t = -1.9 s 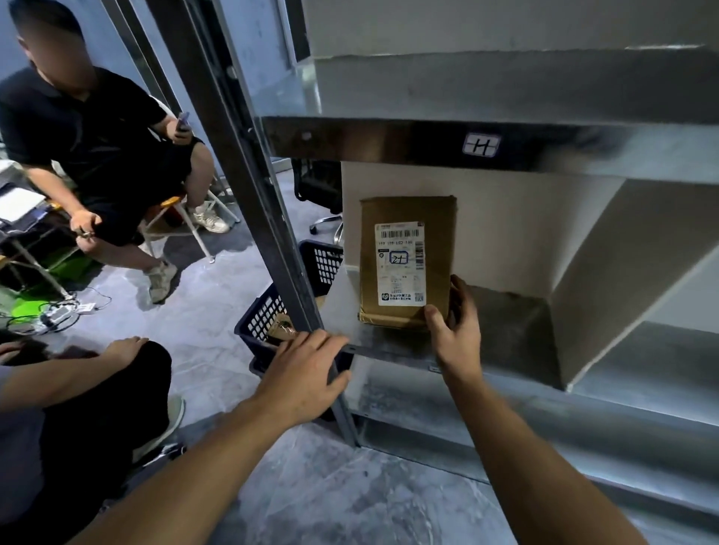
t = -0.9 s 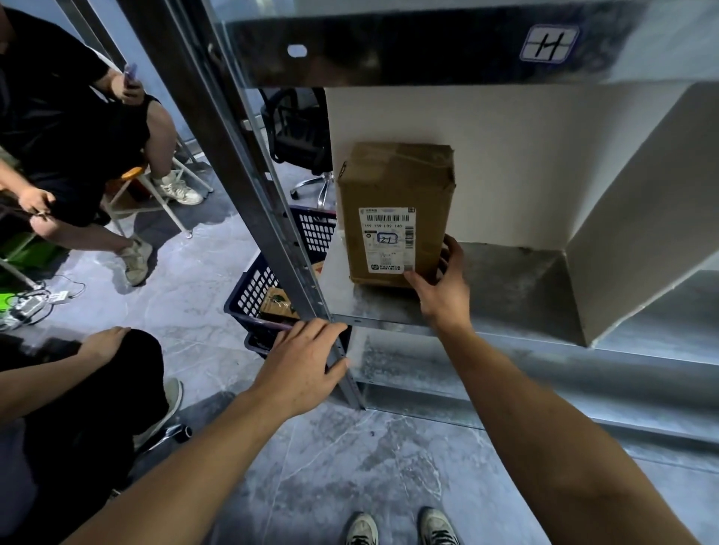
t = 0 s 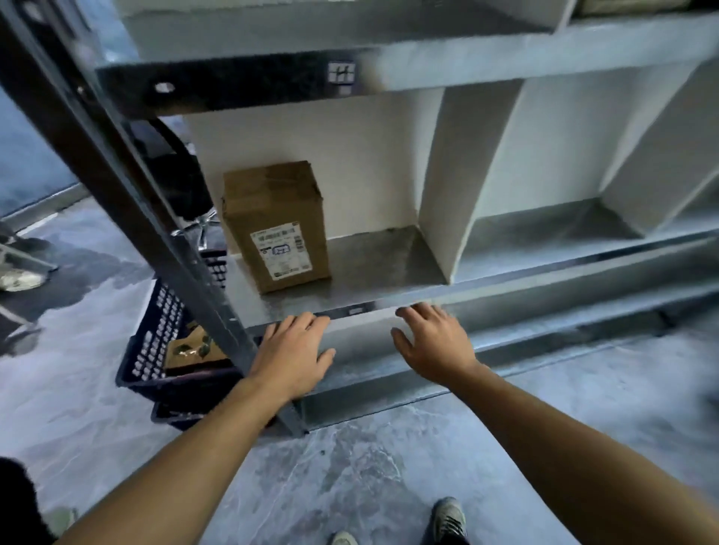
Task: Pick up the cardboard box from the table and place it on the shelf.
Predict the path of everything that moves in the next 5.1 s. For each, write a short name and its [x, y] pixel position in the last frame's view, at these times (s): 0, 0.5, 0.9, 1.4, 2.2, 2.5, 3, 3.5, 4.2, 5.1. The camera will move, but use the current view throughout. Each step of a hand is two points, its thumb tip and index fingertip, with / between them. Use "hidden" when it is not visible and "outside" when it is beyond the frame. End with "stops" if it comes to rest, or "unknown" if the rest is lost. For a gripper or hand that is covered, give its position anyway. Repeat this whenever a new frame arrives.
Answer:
left hand: [336, 343]/[330, 312] [639, 344]/[640, 311] outside outside outside outside outside outside outside outside
right hand: [394, 331]/[400, 321] [698, 378]/[708, 369] outside outside outside outside outside outside outside outside

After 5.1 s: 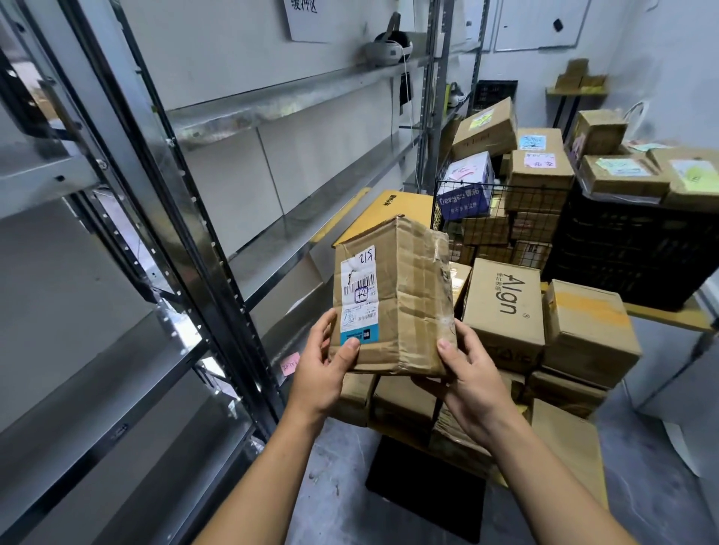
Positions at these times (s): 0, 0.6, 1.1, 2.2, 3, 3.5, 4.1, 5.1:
cardboard box with round blue sticker and blue-striped label: [393, 298] [372, 301] [318, 321] hidden hidden hidden hidden hidden
left hand: [356, 342]/[341, 310] [352, 351]/[328, 320] [304, 383]/[277, 346] unknown
right hand: [438, 342]/[440, 320] [411, 352]/[417, 313] [349, 374]/[369, 325] outside unknown

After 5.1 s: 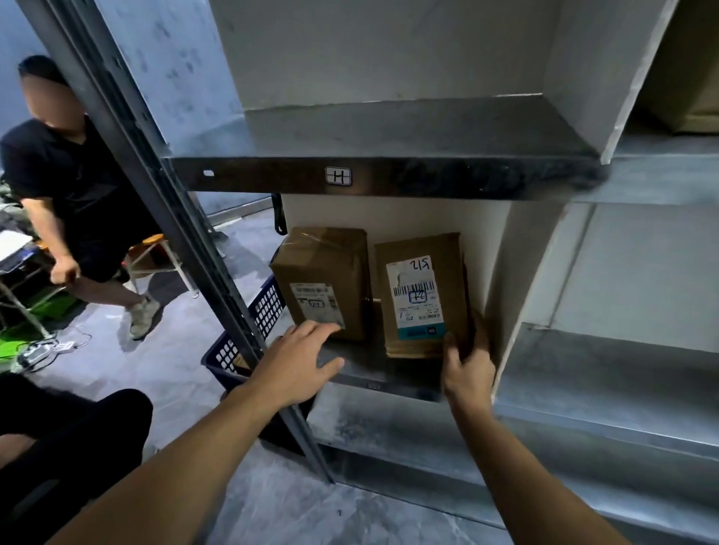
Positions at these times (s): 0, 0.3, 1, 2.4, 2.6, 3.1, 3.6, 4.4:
cardboard box with round blue sticker and blue-striped label: [424, 296] [413, 301] [420, 285] [434, 348] hidden hidden hidden hidden
left hand: [344, 354]/[339, 318] [339, 348]/[336, 316] [336, 351]/[333, 320] outside outside unknown
right hand: [451, 336]/[474, 314] [426, 349]/[455, 323] [427, 323]/[454, 300] outside outside unknown

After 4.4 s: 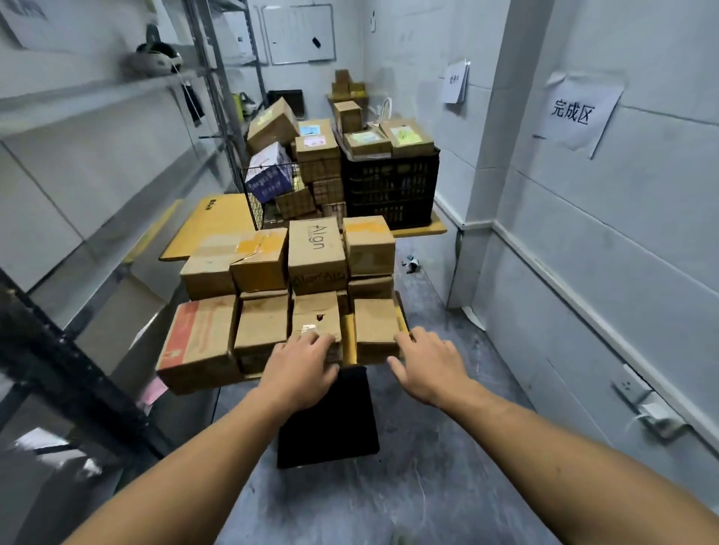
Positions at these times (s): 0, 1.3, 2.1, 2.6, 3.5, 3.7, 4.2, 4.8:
small cardboard box with white label: [376, 328] [390, 279] [386, 255] [376, 257] [248, 288] [178, 311] outside outside
left hand: [342, 362]/[340, 331] [380, 289]/[374, 278] [371, 272]/[358, 251] [370, 277]/[354, 260] [253, 327]/[225, 302] [176, 354]/[145, 336] outside outside
right hand: [388, 355]/[397, 342] [400, 292]/[403, 279] [394, 271]/[394, 267] [401, 275]/[402, 255] [268, 315]/[269, 282] [208, 336]/[207, 302] outside outside

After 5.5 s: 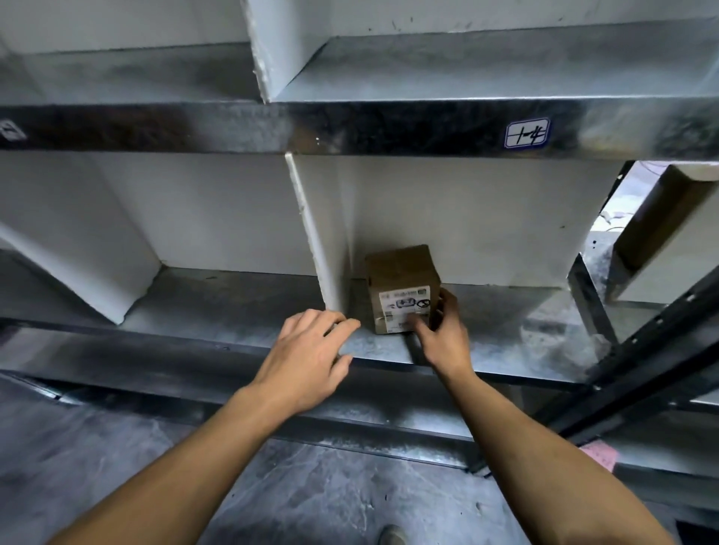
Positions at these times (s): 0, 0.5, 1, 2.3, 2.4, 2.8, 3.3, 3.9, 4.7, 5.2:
small cardboard box with white label: [403, 290] [393, 286] [385, 285] stops
left hand: [350, 354]/[354, 320] [352, 354]/[358, 318] [354, 369]/[364, 333] outside outside outside outside unknown
right hand: [410, 317]/[429, 291] [398, 309]/[418, 291] [420, 350]/[439, 331] outside outside outside outside unknown

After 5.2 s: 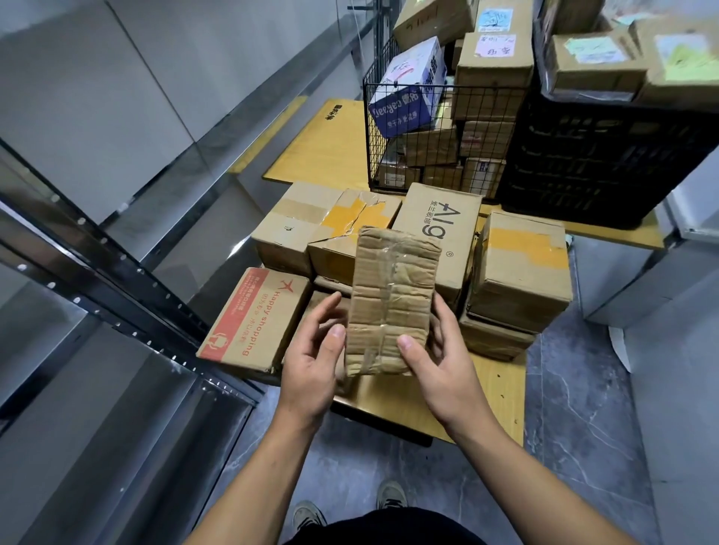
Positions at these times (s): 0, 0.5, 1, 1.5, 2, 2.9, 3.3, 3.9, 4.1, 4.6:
crumpled cardboard box with a hole: [390, 301] [366, 305] [276, 312] [100, 340] outside outside outside outside stops
left hand: [341, 326]/[339, 295] [350, 334]/[330, 296] [264, 353]/[241, 315] [99, 398]/[46, 364] outside outside outside outside outside [98, 407]/[98, 369]
right hand: [398, 340]/[421, 288] [406, 327]/[402, 294] [303, 343]/[315, 285] [146, 363]/[141, 313] [39, 352]/[23, 310] outside outside [26, 347]/[23, 322] [55, 360]/[52, 331] [156, 388]/[186, 362]

